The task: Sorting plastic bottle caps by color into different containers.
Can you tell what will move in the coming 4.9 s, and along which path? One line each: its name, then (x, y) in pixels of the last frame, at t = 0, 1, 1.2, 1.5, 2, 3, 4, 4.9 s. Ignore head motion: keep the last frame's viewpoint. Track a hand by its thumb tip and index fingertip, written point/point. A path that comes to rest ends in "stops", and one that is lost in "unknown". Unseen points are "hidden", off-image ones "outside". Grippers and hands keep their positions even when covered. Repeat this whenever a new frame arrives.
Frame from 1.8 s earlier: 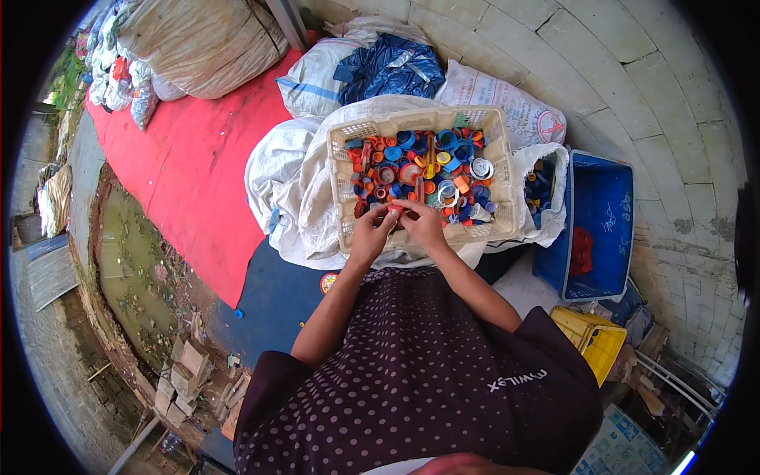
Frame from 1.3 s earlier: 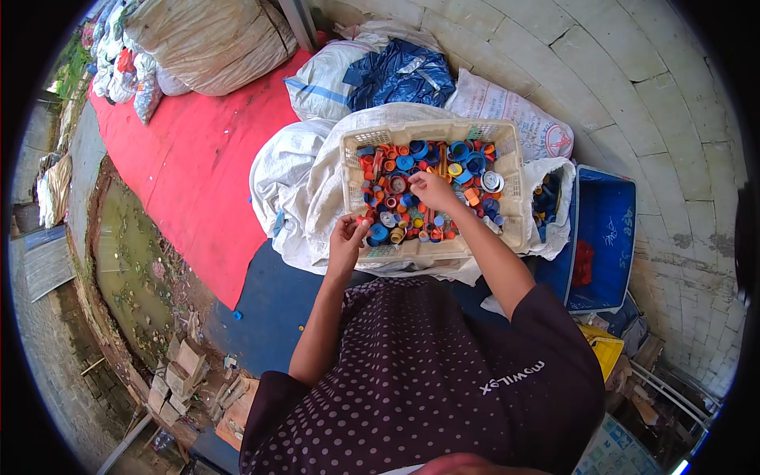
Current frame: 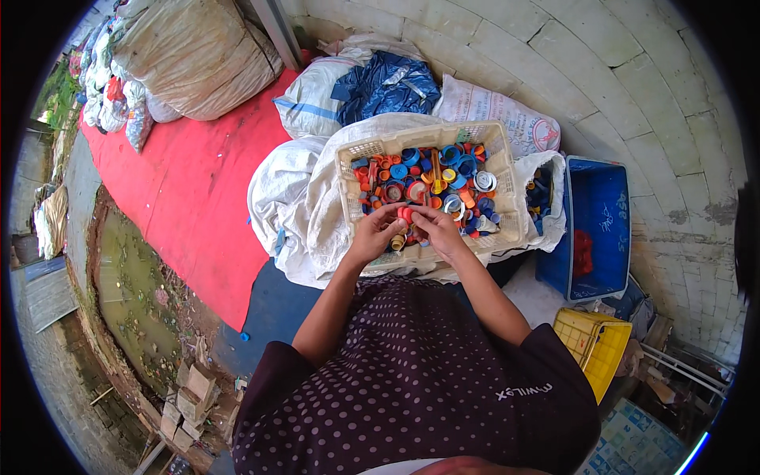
small red bottle caps: (405, 214) (324, 256) (324, 252) (319, 261) (319, 271) (425, 254) (506, 371) (576, 341)
left hand: (405, 221)/(405, 205) (333, 263)/(325, 252) (333, 260)/(325, 247) (327, 269)/(320, 258) (327, 275)/(319, 265) (422, 267)/(425, 247) (498, 378)/(508, 367) (573, 344)/(578, 335)
right hand: (415, 214)/(407, 210) (401, 174)/(402, 169) (398, 164)/(401, 157) (394, 165)/(400, 154) (392, 163)/(394, 155) (439, 259)/(437, 249) (509, 379)/(508, 369) (579, 345)/(577, 340)

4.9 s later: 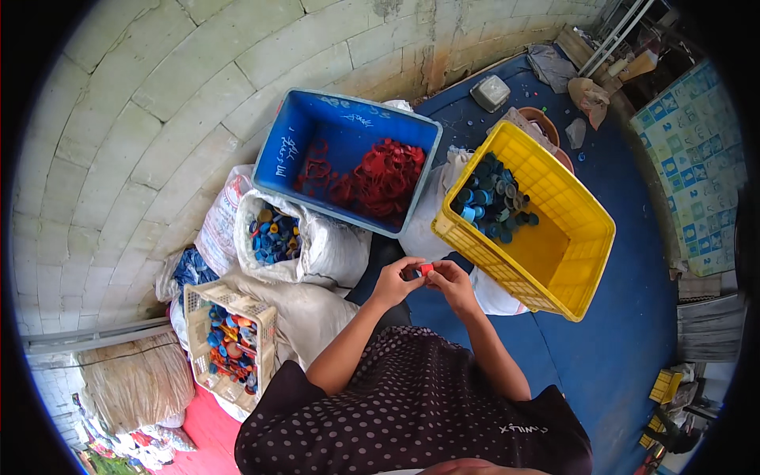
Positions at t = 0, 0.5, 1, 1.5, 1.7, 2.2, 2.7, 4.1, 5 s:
small red bottle caps: (425, 270) (396, 159) hidden hidden hidden hidden hidden hidden hidden
left hand: (425, 277)/(423, 260) (396, 164)/(390, 157) (390, 187)/(388, 185) (405, 229)/(404, 228) (409, 278)/(407, 275) (377, 361)/(377, 358) (351, 413)/(356, 417) (253, 375)/(250, 371) (248, 377)/(248, 376)
right hand: (431, 269)/(429, 263) (400, 159)/(400, 159) (415, 182)/(418, 176) (436, 212)/(431, 210) (444, 225)/(441, 223) (392, 324)/(389, 321) (355, 372)/(353, 367) (241, 340)/(243, 336) (257, 354)/(256, 348)

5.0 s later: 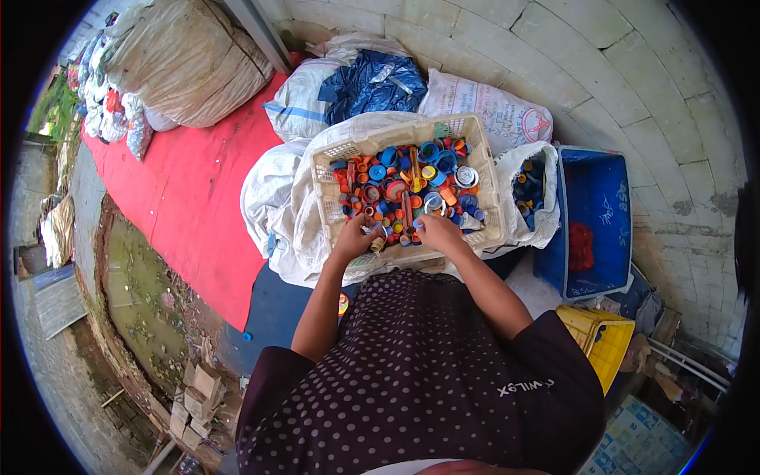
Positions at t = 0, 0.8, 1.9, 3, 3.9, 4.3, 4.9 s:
small light blue bottle caps: hidden (377, 249) (301, 239) (309, 236) (374, 202) (490, 223) (476, 241)
left hand: (379, 230)/(373, 225) (384, 250)/(377, 240) (305, 244)/(301, 236) (316, 246)/(307, 233) (376, 210)/(372, 196) (479, 229)/(479, 212) (473, 242)/(474, 234)
right hand: (420, 231)/(421, 223) (404, 226)/(404, 210) (385, 204)/(389, 199) (364, 202)/(365, 202) (408, 219)/(424, 212) (493, 233)/(506, 219) (492, 240)/(485, 237)

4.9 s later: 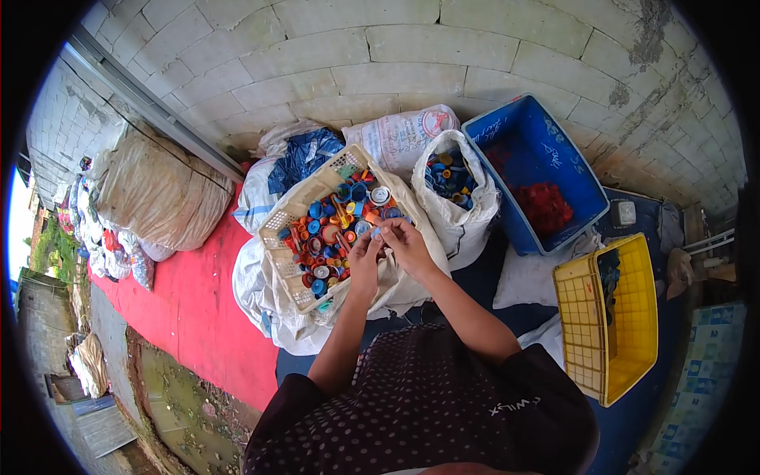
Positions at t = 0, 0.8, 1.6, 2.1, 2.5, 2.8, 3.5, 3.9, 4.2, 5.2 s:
small light blue bottle caps: (378, 233) (324, 291) (344, 300) (335, 308) (330, 333) (350, 356) (386, 360) (376, 349) (381, 346) (398, 389)
single light blue bottle cap: hidden hidden hidden (395, 227) (396, 234) (399, 271) (403, 325) (403, 325) (405, 329) (431, 369)
left hand: (376, 235)/(379, 229) (323, 293)/(322, 288) (344, 302)/(342, 296) (334, 310)/(334, 304) (331, 335)/(330, 328) (351, 359)/(349, 353) (387, 361)/(386, 358) (377, 350)/(376, 348) (381, 345)/(380, 342) (399, 396)/(398, 381)
right hand: (386, 224)/(382, 226) (377, 225)/(377, 219) (382, 233)/(383, 232) (385, 230)/(387, 226) (381, 248)/(376, 237) (389, 300)/(387, 292) (410, 343)/(411, 341) (405, 333)/(403, 329) (402, 329)/(402, 325) (430, 391)/(432, 374)

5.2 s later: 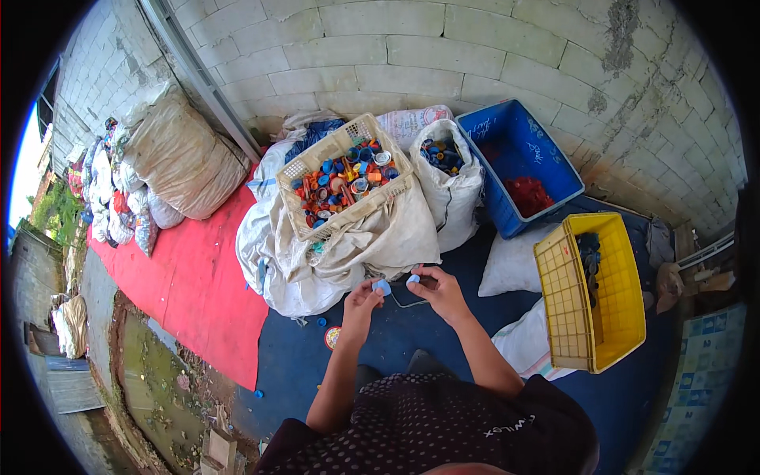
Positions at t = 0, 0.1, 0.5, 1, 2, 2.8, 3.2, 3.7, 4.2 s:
small light blue bottle caps: (381, 287) (391, 279) (411, 252) (446, 199) (595, 252) hidden hidden hidden hidden
single light blue bottle cap: (413, 279) (422, 274) (422, 250) (453, 211) (590, 260) hidden hidden hidden hidden
left hand: (382, 291)/(382, 282) (390, 280)/(391, 273) (411, 255)/(412, 243) (444, 205)/(448, 198) (596, 253)/(593, 251) (581, 246)/(580, 241) (534, 237)/(534, 230) (411, 251)/(410, 247) (366, 244)/(365, 242)
right hand: (411, 287)/(414, 274) (422, 279)/(422, 265) (423, 258)/(426, 241) (449, 211)/(455, 193) (596, 257)/(598, 255) (583, 268)/(586, 263) (559, 240)/(563, 230) (453, 235)/(452, 223) (408, 218)/(405, 210)

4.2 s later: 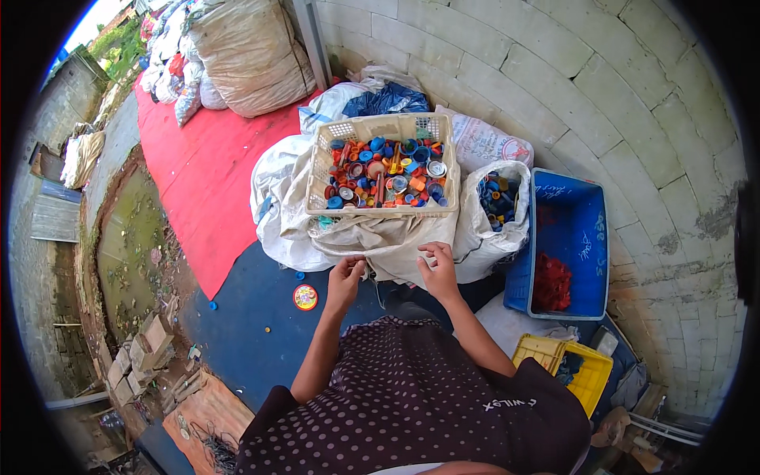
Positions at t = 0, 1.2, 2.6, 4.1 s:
large blue cap: (335, 203) (351, 188) (300, 188) (311, 158)
left hand: (363, 263)/(364, 257) (356, 205)/(349, 192) (287, 195)/(304, 193) (311, 169)/(322, 164)
right hand: (420, 260)/(421, 250) (398, 193)/(401, 189) (385, 154)/(383, 148) (327, 180)/(327, 177)

